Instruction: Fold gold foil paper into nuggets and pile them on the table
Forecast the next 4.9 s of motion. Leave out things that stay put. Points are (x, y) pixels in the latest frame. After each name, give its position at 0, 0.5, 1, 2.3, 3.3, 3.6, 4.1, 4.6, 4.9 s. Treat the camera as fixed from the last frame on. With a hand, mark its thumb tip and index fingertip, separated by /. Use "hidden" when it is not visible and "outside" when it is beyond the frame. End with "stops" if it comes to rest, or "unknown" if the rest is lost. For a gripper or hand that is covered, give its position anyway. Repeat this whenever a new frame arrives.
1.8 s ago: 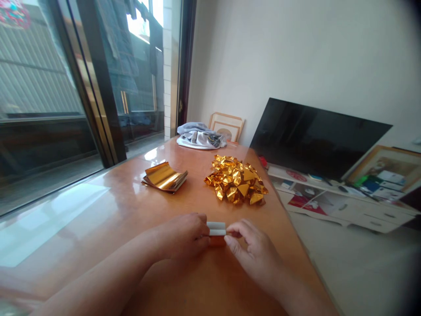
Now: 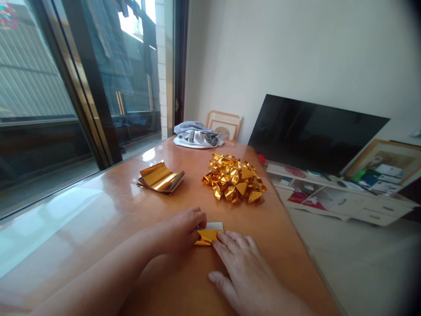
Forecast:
left hand: (194, 233)/(204, 233) (195, 232)/(200, 229) (193, 230)/(200, 229) (193, 236)/(210, 241) (192, 240)/(208, 240) (193, 240)/(207, 242) (197, 241)/(207, 244) (192, 235)/(202, 232) (190, 233)/(199, 240)
right hand: (212, 276)/(212, 244) (213, 275)/(212, 243) (213, 276)/(213, 242) (212, 276)/(212, 241) (218, 282)/(218, 243) (222, 270)/(222, 243) (205, 270)/(200, 248) (199, 274)/(198, 248) (195, 277)/(195, 250)

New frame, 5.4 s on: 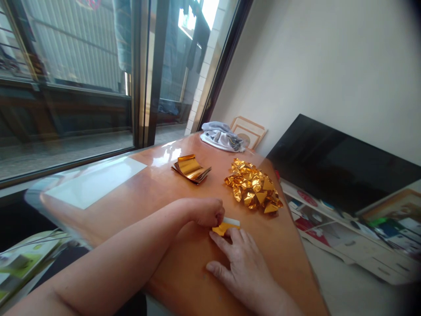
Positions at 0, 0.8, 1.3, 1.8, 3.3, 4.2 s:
right hand: (209, 266)/(212, 234) (229, 257)/(229, 242) (241, 248)/(243, 251) (238, 238)/(232, 231) (216, 234)/(218, 232) (222, 228)/(220, 232)

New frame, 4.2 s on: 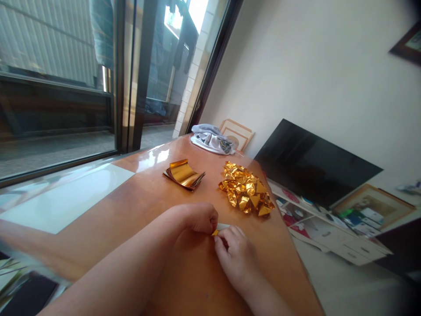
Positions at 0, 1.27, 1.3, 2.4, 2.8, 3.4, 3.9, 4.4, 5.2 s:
gold foil paper sheet: (218, 231) (225, 233) (225, 233) (227, 235) (228, 234) stops
left hand: (208, 233)/(213, 234) (214, 231)/(209, 230) (214, 232)/(209, 230) (211, 229)/(212, 226) (212, 229)/(212, 226) (212, 229)/(213, 226) (207, 226)/(211, 232) (215, 235)/(211, 230) (216, 227)/(215, 228)
right hand: (221, 238)/(219, 243) (227, 246)/(219, 240) (226, 248)/(218, 239) (221, 258)/(218, 239) (220, 260)/(217, 237) (227, 269)/(226, 262) (228, 268)/(227, 265) (227, 269)/(227, 263) (226, 269)/(224, 262)

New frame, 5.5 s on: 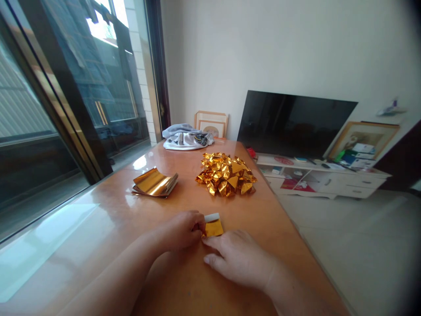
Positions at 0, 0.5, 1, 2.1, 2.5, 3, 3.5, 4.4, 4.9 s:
left hand: (199, 235)/(203, 236) (203, 238)/(202, 235) (205, 245)/(202, 234) (204, 237)/(202, 237) (199, 233)/(201, 235) (204, 233)/(200, 235) (207, 235)/(204, 238) (195, 234)/(202, 240) (195, 236)/(206, 233)
right hand: (208, 259)/(209, 255) (224, 221)/(225, 226) (220, 217)/(223, 222) (222, 238)/(219, 237) (220, 235)/(218, 235) (223, 241)/(218, 234) (222, 238)/(219, 233) (214, 227)/(219, 229) (212, 227)/(219, 228)

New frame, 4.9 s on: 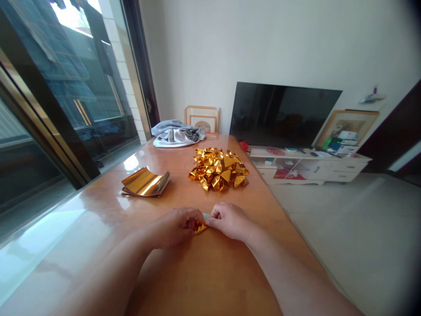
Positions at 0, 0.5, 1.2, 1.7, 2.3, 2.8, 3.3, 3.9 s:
left hand: (189, 233)/(201, 229) (192, 232)/(205, 233) (193, 230)/(204, 232) (192, 230)/(205, 231) (192, 232)/(203, 235) (191, 231)/(202, 232) (201, 230)/(204, 229) (199, 230)/(203, 229)
right hand: (206, 223)/(214, 223) (217, 219)/(216, 223) (213, 221)/(216, 221) (210, 223)/(209, 225) (207, 228)/(206, 228) (210, 228)/(210, 230) (206, 227)/(217, 226) (215, 224)/(219, 223)

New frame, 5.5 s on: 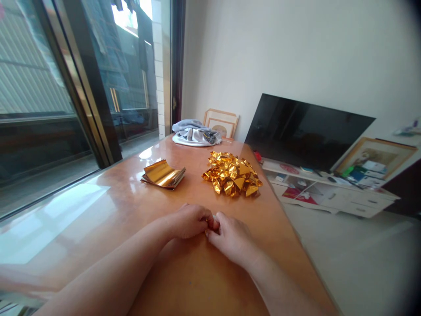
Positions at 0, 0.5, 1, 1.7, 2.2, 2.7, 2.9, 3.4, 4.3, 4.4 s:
gold foil paper sheet: (213, 223) (213, 223) (209, 224) (206, 225) (207, 226) (207, 225) (207, 225) (213, 215) (215, 212) (216, 212)
left hand: (206, 228)/(214, 233) (205, 225)/(209, 229) (206, 226)/(208, 213) (199, 221)/(201, 218) (200, 219)/(199, 221) (198, 222)/(199, 218) (199, 222)/(199, 218) (214, 217)/(211, 220) (213, 208)/(215, 210) (213, 207)/(214, 210)
right hand: (210, 233)/(217, 230) (218, 226)/(219, 215) (219, 225)/(218, 224) (219, 226)/(219, 227) (218, 225)/(218, 228) (219, 227)/(220, 226) (218, 225)/(218, 220) (216, 217)/(216, 221) (224, 208)/(220, 215) (225, 207)/(223, 215)

